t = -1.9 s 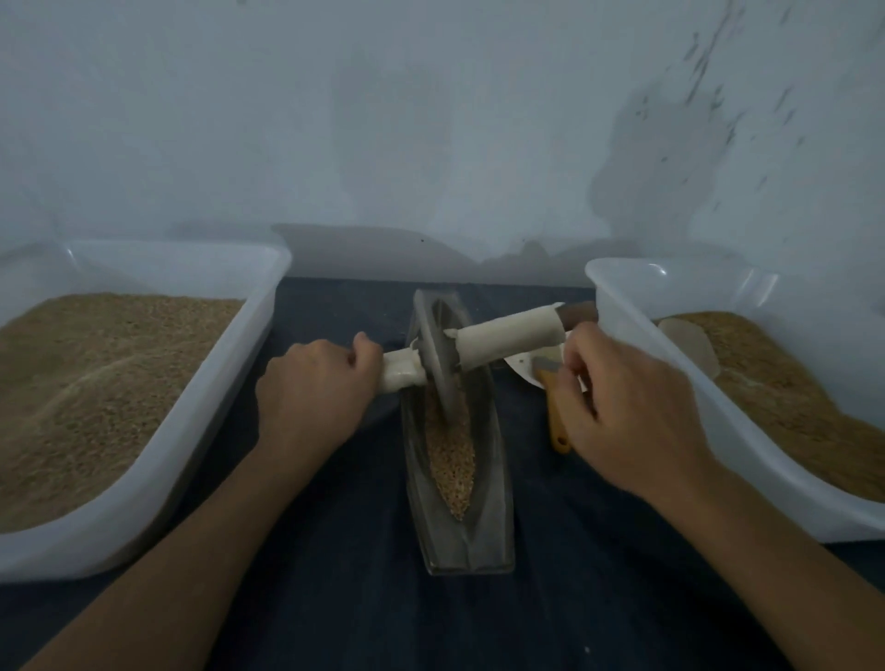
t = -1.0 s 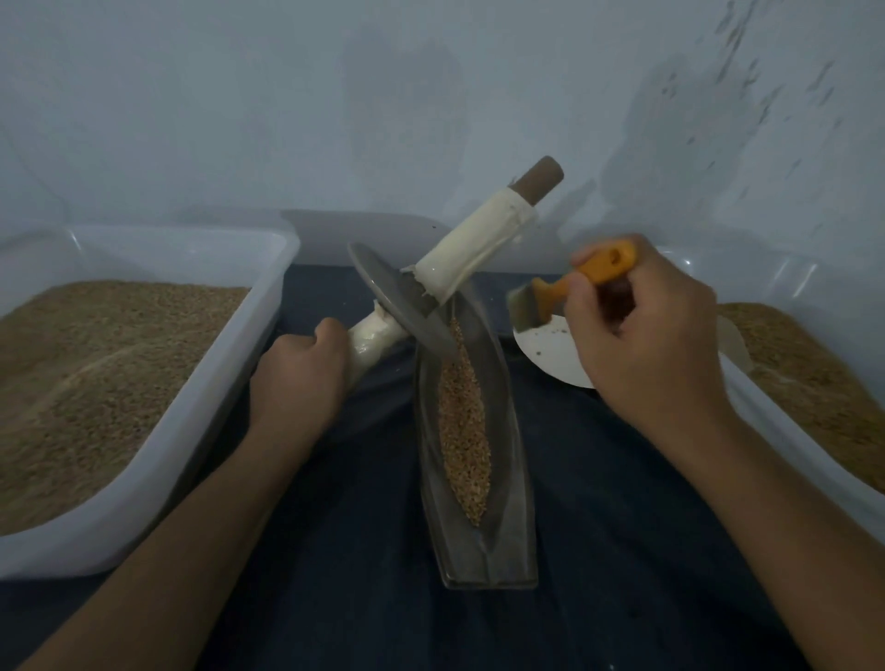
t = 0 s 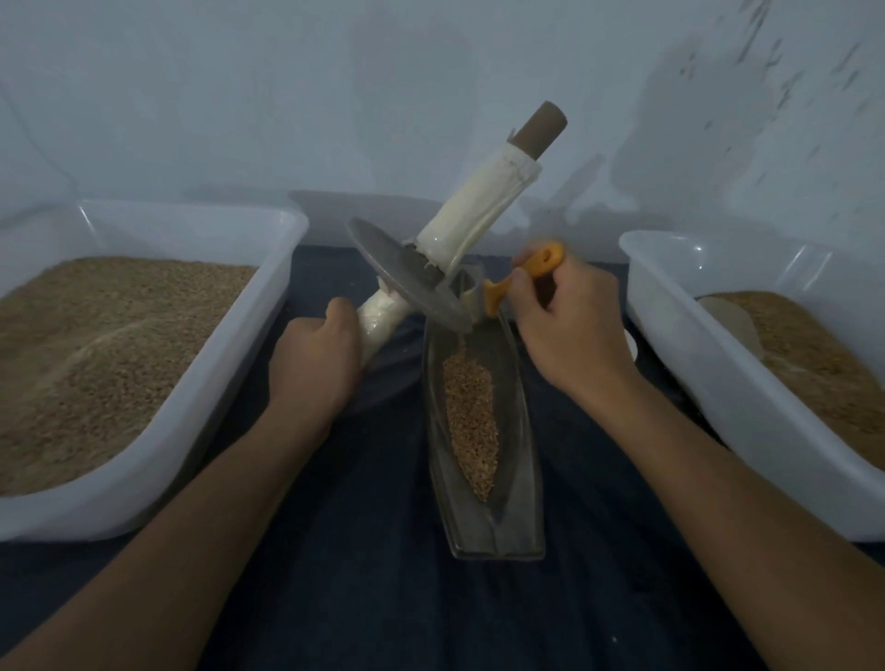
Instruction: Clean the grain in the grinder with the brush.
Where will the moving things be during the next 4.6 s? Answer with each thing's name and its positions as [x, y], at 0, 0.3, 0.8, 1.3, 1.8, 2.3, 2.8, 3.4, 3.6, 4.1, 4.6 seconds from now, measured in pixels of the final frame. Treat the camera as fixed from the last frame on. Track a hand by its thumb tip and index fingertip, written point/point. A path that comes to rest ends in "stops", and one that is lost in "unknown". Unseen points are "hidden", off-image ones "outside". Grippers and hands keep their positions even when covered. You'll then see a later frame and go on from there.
metal grinding wheel with white-wrapped handle: [411, 275] [407, 272] [424, 285] [444, 309] [437, 304] [432, 302] [428, 300] [428, 302] [428, 301] [424, 303] [421, 298]
orange-handled brush: [506, 286] [532, 317] [529, 330] [549, 366] [548, 363] [546, 375] [544, 374] [553, 357] [550, 370] [558, 361] [667, 294]
left hand: [343, 301]/[368, 344] [343, 300]/[368, 338] [352, 303]/[372, 347] [361, 313]/[359, 367] [354, 308]/[357, 365] [348, 304]/[356, 362] [343, 306]/[350, 364] [340, 305]/[350, 361] [341, 305]/[350, 362] [339, 306]/[350, 364] [331, 303]/[345, 359]
right hand: [523, 273]/[517, 284] [554, 278]/[543, 302] [557, 290]/[547, 316] [570, 283]/[570, 332] [568, 277]/[577, 337] [576, 289]/[570, 342] [571, 305]/[558, 347] [597, 303]/[574, 334] [584, 314]/[564, 346] [597, 312]/[569, 338] [734, 250]/[703, 263]

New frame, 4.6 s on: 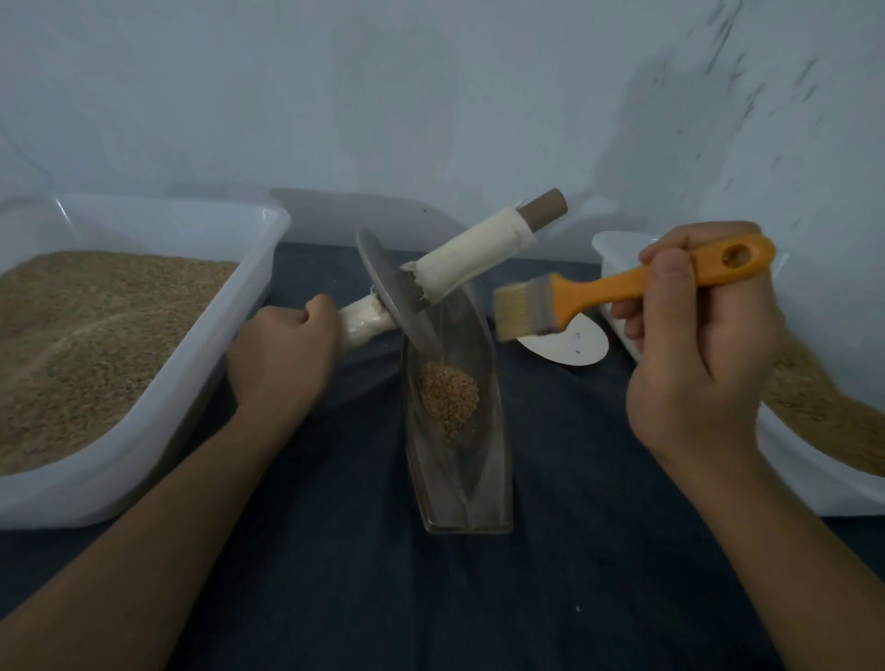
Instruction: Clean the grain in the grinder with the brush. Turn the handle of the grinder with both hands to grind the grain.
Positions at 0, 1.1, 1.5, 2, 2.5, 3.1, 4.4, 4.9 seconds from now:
metal grinding wheel with white-wrapped handle: [400, 293] [442, 338] [450, 335] [451, 364] [449, 307] [451, 311] [452, 360] [443, 294]
orange-handled brush: [622, 286] [545, 372] stops
left hand: [312, 297]/[325, 352] [350, 297]/[337, 363] [365, 301]/[347, 328] [345, 387]/[337, 359] [371, 284]/[345, 288] [363, 297]/[354, 297] [367, 341]/[350, 358] [353, 285]/[351, 287]
right hand: [679, 246]/[653, 258] [566, 299]/[545, 323] [496, 283]/[523, 320] [519, 318]/[549, 370] [493, 276]/[512, 303] [498, 278]/[518, 309] [521, 318]/[539, 365] [485, 254]/[504, 288]

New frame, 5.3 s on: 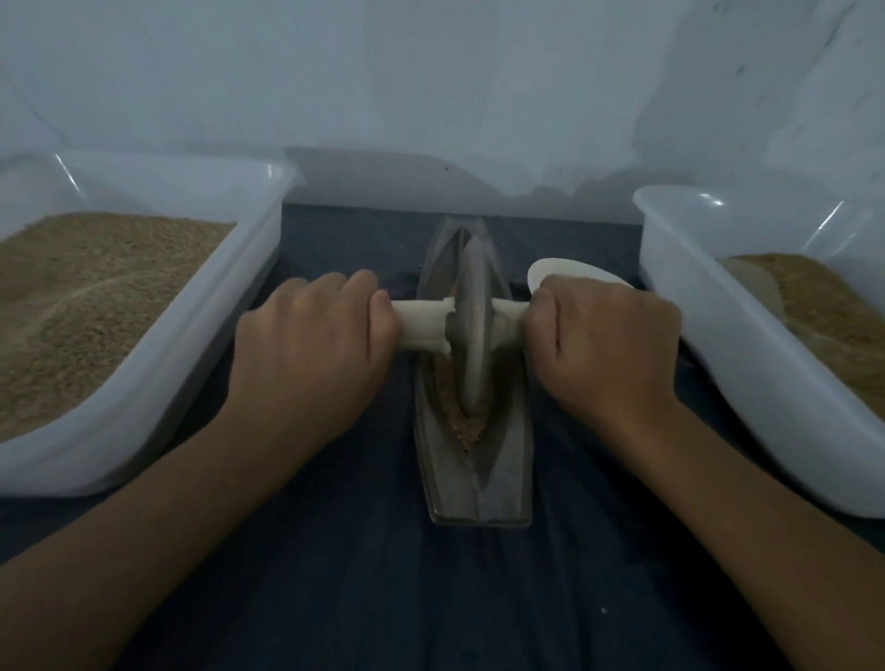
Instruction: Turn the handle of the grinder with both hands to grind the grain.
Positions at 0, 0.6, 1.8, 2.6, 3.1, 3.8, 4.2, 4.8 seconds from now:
metal grinding wheel with white-wrapped handle: [474, 325] [475, 285] [468, 314] [465, 327] [463, 261] [475, 265] [468, 313] [465, 256]
left hand: [377, 300]/[355, 325] [382, 268]/[371, 272] [377, 301]/[358, 311] [373, 317]/[358, 347] [382, 256]/[374, 256] [394, 241]/[377, 245] [379, 306]/[371, 311] [384, 236]/[384, 238]
right hand: [554, 285]/[568, 342] [534, 253]/[552, 294] [545, 267]/[566, 327] [544, 278]/[559, 339] [521, 221]/[543, 270] [526, 229]/[542, 265] [546, 276]/[560, 328] [528, 217]/[540, 254]

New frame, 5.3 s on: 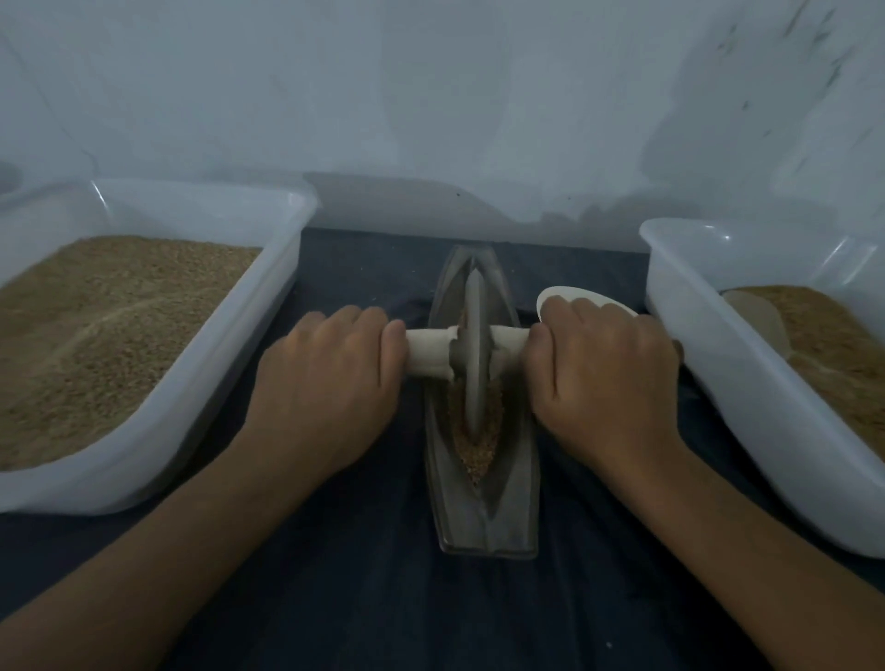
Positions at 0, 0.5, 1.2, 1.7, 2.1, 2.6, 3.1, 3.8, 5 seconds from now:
metal grinding wheel with white-wrapped handle: [476, 353] [482, 301] [481, 298] [479, 350] [487, 323] [478, 329] [478, 321] [486, 358] [482, 312]
left hand: [392, 345]/[379, 357] [402, 288]/[397, 289] [403, 275]/[390, 280] [396, 332]/[378, 347] [411, 308]/[394, 314] [406, 331]/[384, 328] [400, 320]/[385, 323] [394, 327]/[378, 350] [401, 285]/[386, 296]
right hand: [548, 313]/[566, 355] [538, 265]/[553, 304] [533, 265]/[552, 298] [553, 317]/[565, 355] [552, 296]/[563, 344] [549, 299]/[562, 346] [542, 286]/[557, 337] [559, 335]/[569, 371] [541, 274]/[559, 324]

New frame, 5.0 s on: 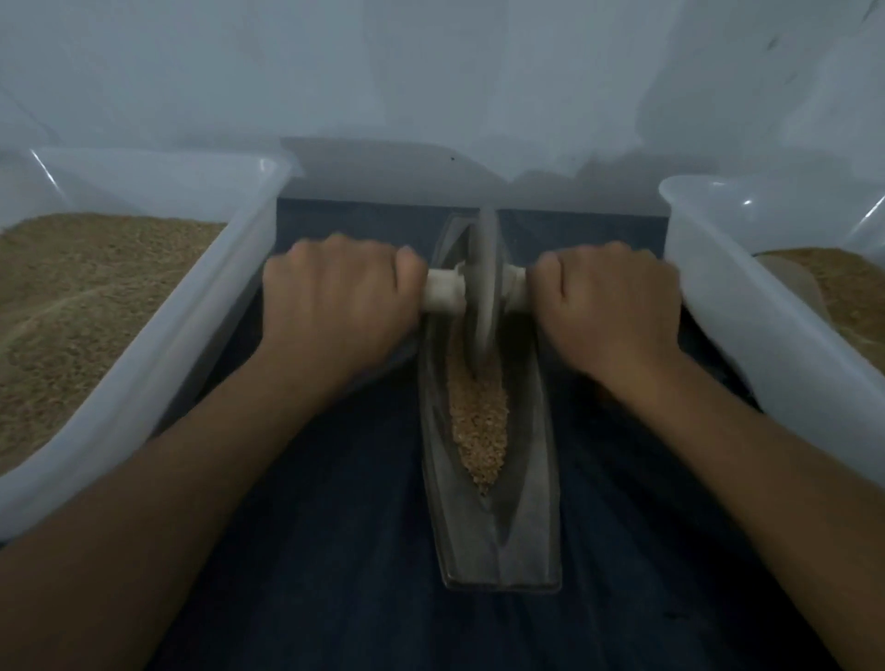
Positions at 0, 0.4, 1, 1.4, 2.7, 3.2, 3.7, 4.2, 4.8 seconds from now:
metal grinding wheel with white-wrapped handle: [485, 289] [479, 286] [483, 265] [476, 311] [482, 322] [492, 296] [483, 300] [488, 311] [466, 247]
left hand: [391, 261]/[374, 273] [386, 273]/[370, 284] [393, 226]/[368, 256] [369, 292]/[357, 316] [377, 302]/[362, 326] [387, 282]/[375, 290] [387, 278]/[369, 300] [387, 286]/[372, 320] [385, 221]/[373, 248]
right hand: [553, 242]/[573, 300] [552, 248]/[575, 306] [545, 224]/[570, 273] [562, 276]/[580, 327] [560, 280]/[581, 332] [568, 269]/[581, 321] [558, 261]/[576, 317] [570, 285]/[581, 335] [536, 193]/[555, 249]

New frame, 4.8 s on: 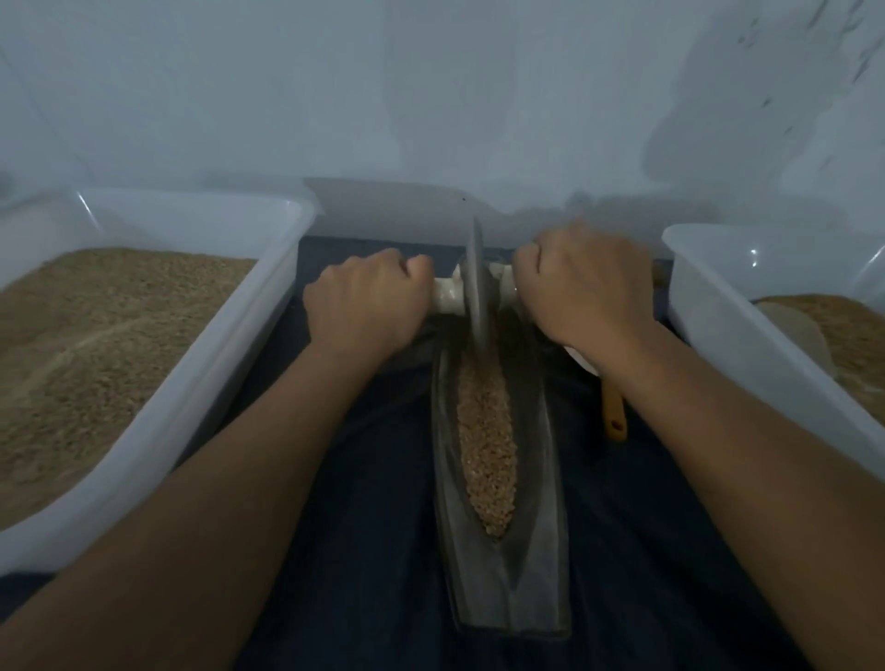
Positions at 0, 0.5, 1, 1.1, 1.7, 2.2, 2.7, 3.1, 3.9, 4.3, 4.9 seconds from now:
metal grinding wheel with white-wrapped handle: [477, 291] [493, 400] [509, 320] [505, 365] [490, 298] [499, 389] [506, 339] [490, 360] [491, 373] [473, 320] [491, 304]
left hand: [401, 264]/[388, 289] [393, 385]/[359, 339] [433, 274]/[403, 272] [427, 320]/[394, 289] [418, 277]/[405, 280] [422, 349]/[400, 348] [427, 316]/[411, 316] [422, 346]/[396, 346] [411, 347]/[400, 312] [400, 328]/[383, 319] [415, 278]/[396, 284]
right hand: [545, 243]/[563, 294] [578, 366]/[569, 331] [566, 296]/[557, 323] [577, 335]/[570, 328] [557, 246]/[550, 294] [568, 343]/[563, 321] [560, 305]/[551, 332] [557, 324]/[554, 319] [550, 329]/[546, 311] [539, 267]/[548, 321] [544, 260]/[552, 317]

